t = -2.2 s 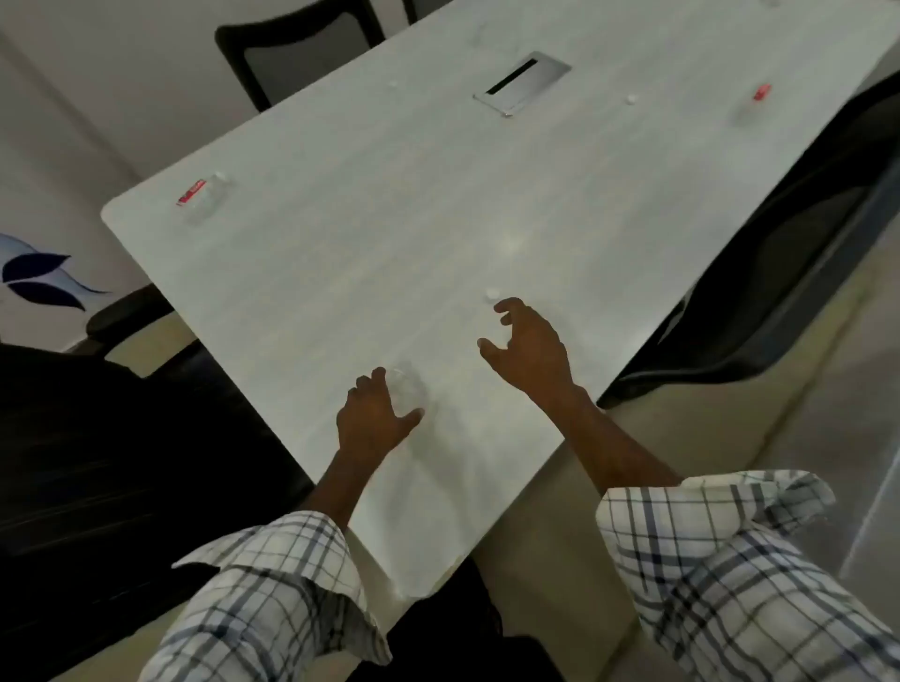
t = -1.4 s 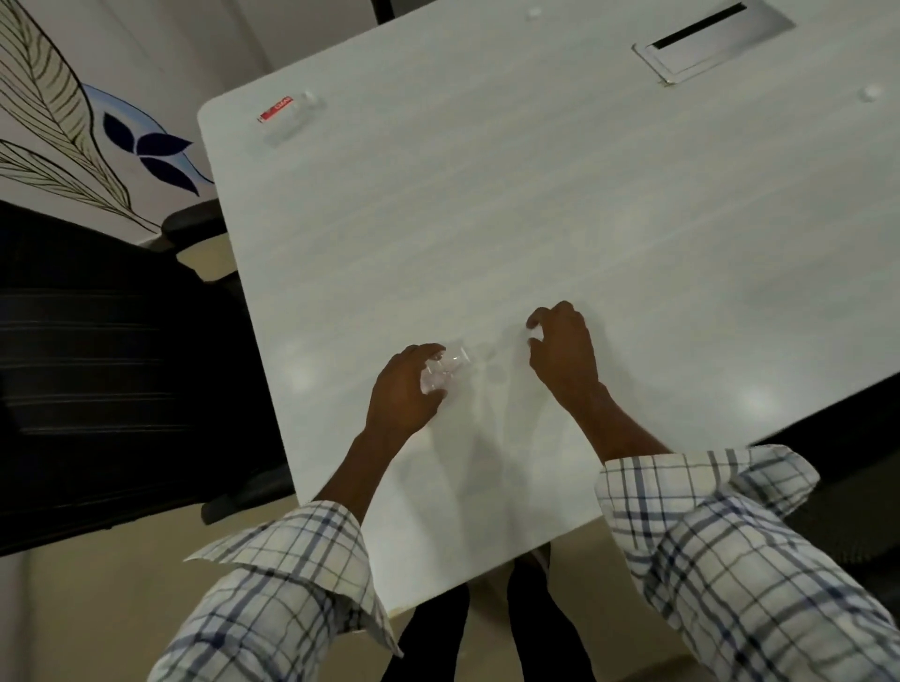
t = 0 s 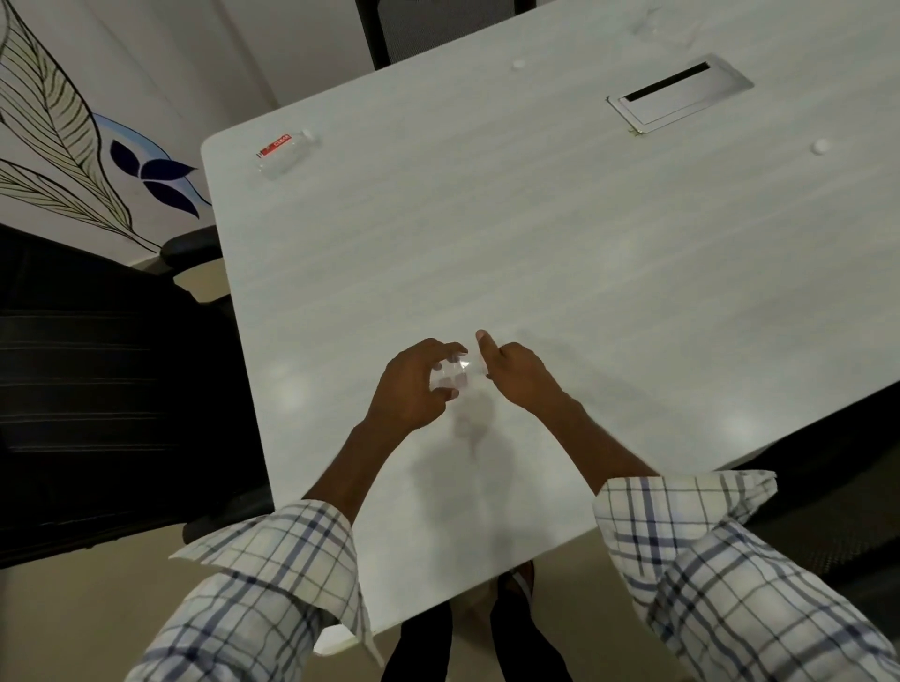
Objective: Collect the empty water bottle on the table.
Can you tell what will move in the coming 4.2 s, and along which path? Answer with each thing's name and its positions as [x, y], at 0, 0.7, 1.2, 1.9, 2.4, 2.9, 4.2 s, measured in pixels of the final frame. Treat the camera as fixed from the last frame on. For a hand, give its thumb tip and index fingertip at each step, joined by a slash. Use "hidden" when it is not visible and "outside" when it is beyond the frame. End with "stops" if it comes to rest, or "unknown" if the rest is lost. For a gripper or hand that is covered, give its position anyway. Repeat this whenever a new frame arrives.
clear unlabeled plastic bottle: [453, 373] [478, 363] [641, 295] [899, 249] outside outside hidden
white bottle cap: hidden [515, 350] [679, 265] outside outside outside hidden
left hand: [458, 394]/[463, 356] [487, 384]/[476, 357] [666, 331]/[636, 298] outside/[892, 257] outside outside [871, 143]/[844, 124]
right hand: [479, 330]/[492, 381] [513, 311]/[530, 363] [793, 280]/[781, 322] outside outside outside outside

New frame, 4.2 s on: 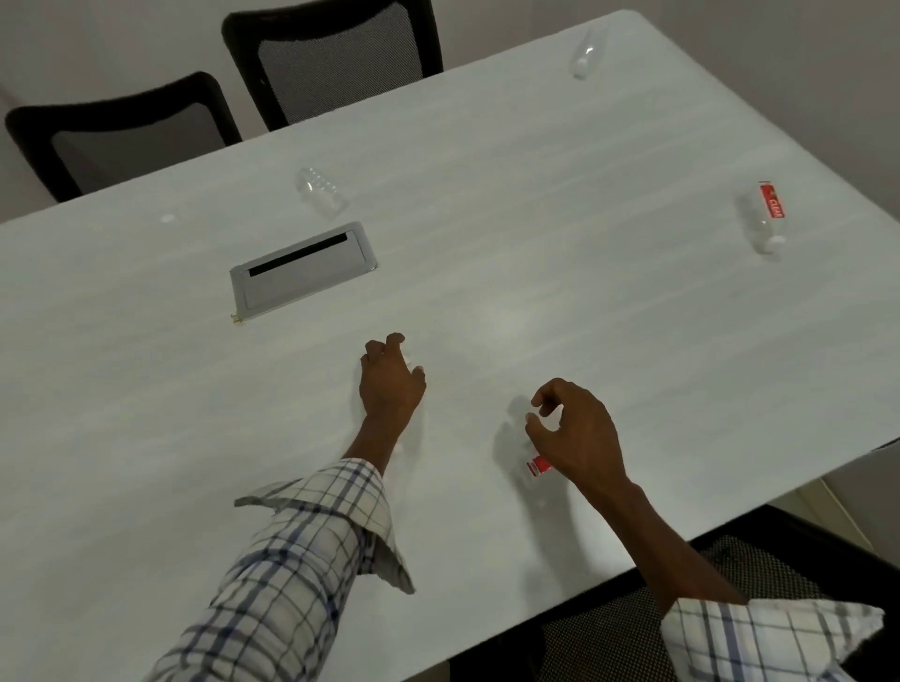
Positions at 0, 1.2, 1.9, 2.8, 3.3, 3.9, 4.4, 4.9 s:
plastic bottle with red label: [543, 461] [548, 439] [533, 443] [523, 440] [520, 467] [512, 460] [510, 445] [503, 436]
white bottle cap: hidden [509, 398] [474, 410] [485, 409] [482, 411] [472, 409] [476, 398] [477, 401]
left hand: [420, 371]/[401, 344] [523, 405]/[510, 393] [483, 421]/[487, 402] [485, 400]/[487, 404] [478, 408]/[486, 405] [468, 402]/[478, 404] [474, 390]/[482, 393] [476, 390]/[481, 393]
right hand: [530, 420]/[536, 409] [524, 433]/[564, 430] [509, 446]/[541, 421] [503, 448]/[524, 427] [502, 429]/[511, 444] [501, 424]/[505, 435] [496, 426]/[496, 439] [470, 439]/[494, 440]

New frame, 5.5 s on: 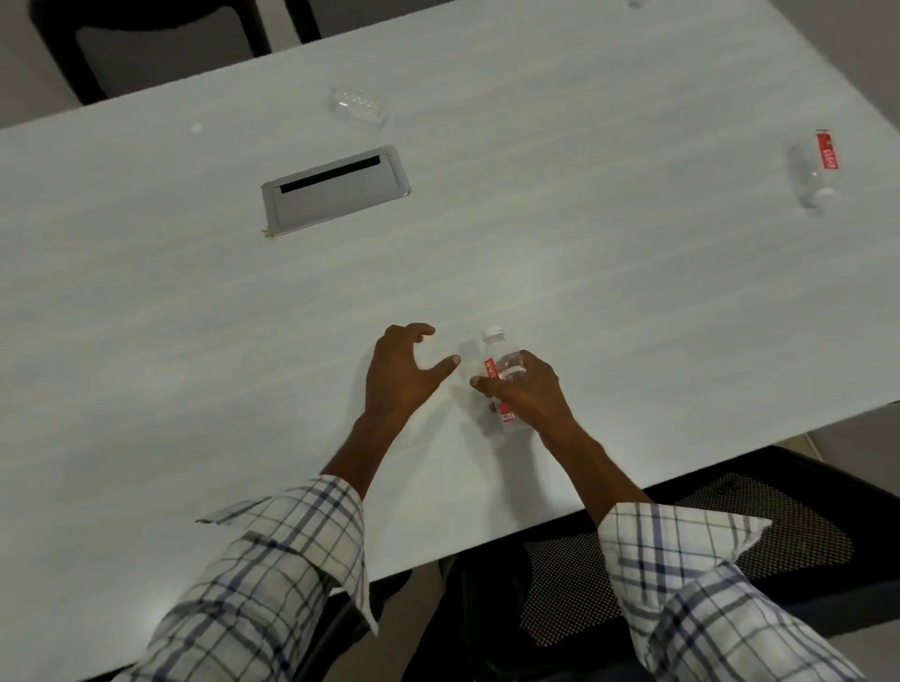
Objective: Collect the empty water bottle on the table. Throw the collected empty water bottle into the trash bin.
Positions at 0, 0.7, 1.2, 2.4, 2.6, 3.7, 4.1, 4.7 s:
clear unlabeled plastic bottle: hidden [285, 367] outside outside outside outside outside outside
white bottle cap: hidden [280, 330] outside outside outside outside outside outside
plastic bottle with red label: [503, 380] [410, 369] outside outside outside outside outside outside
white bottle cap: [492, 333] [392, 326] outside outside outside outside outside outside
left hand: [461, 358]/[433, 333] [322, 374]/[279, 369] outside outside outside outside outside outside
right hand: [472, 381]/[497, 373] [385, 382]/[407, 368] outside outside outside outside outside outside

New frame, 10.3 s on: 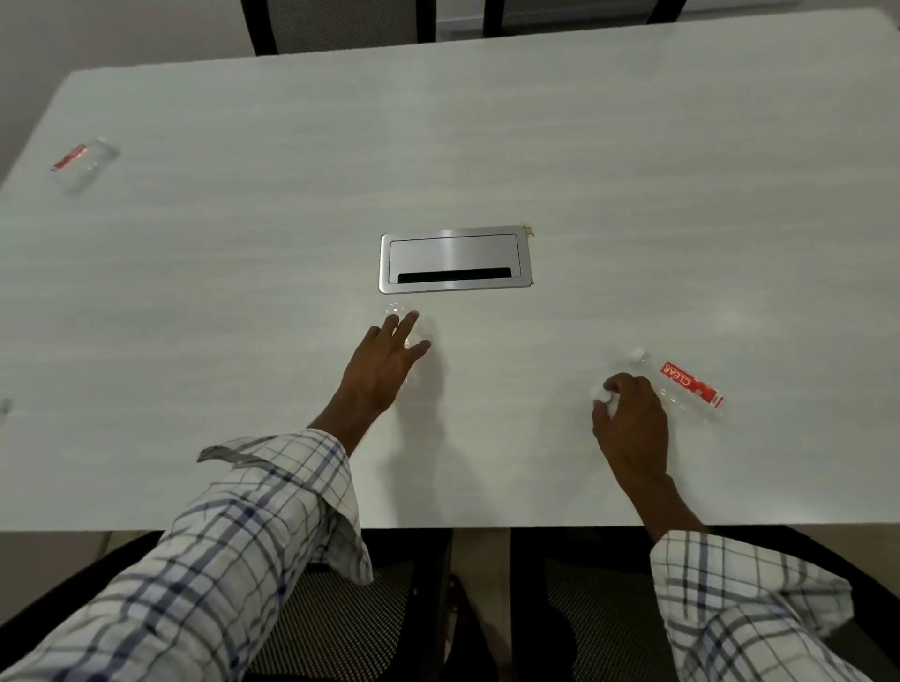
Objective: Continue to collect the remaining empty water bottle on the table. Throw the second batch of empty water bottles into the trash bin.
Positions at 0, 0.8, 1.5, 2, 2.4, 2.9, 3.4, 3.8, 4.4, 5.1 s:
plastic bottle with red label: [681, 385] [681, 385] [681, 385] [681, 385] [673, 377] outside outside outside outside outside
clear unlabeled plastic bottle: [402, 325] [475, 358] [510, 349] [535, 353] [541, 335] [816, 329] outside outside outside outside
white bottle cap: [607, 398] [519, 351] hidden hidden [571, 318] [862, 299] outside outside outside outside
left hand: [382, 374]/[416, 345] [490, 378]/[491, 343] [514, 371]/[520, 335] [531, 374]/[541, 334] [556, 356]/[547, 316] [849, 360]/[816, 322] outside outside outside outside
right hand: [601, 407]/[609, 393] [520, 354]/[519, 338] [554, 333]/[555, 374] [579, 334]/[574, 384] [659, 414]/[691, 384] outside outside outside outside outside

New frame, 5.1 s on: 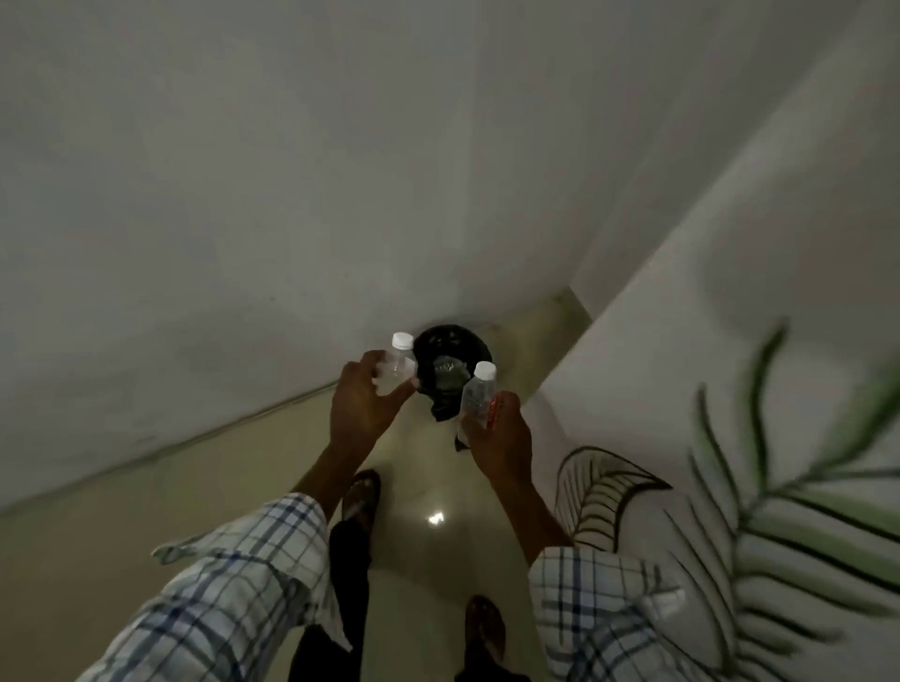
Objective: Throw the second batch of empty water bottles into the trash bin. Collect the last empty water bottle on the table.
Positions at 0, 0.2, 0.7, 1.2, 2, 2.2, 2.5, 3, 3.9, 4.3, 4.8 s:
plastic bottle with red label: [480, 401] [465, 373] [452, 363] [445, 354] hidden hidden hidden hidden hidden hidden hidden
clear unlabeled plastic bottle: [394, 370] [415, 344] [437, 359] hidden hidden hidden hidden hidden hidden hidden hidden
white bottle cap: [402, 340] [422, 325] [444, 350] hidden hidden hidden hidden hidden hidden hidden hidden
left hand: [418, 382]/[392, 362] [428, 357]/[412, 341] [437, 355]/[427, 336] [446, 372]/[447, 350] outside unknown
right hand: [461, 412]/[490, 399] [447, 380]/[470, 382] [452, 362]/[476, 365] [470, 385]/[490, 383] outside unknown

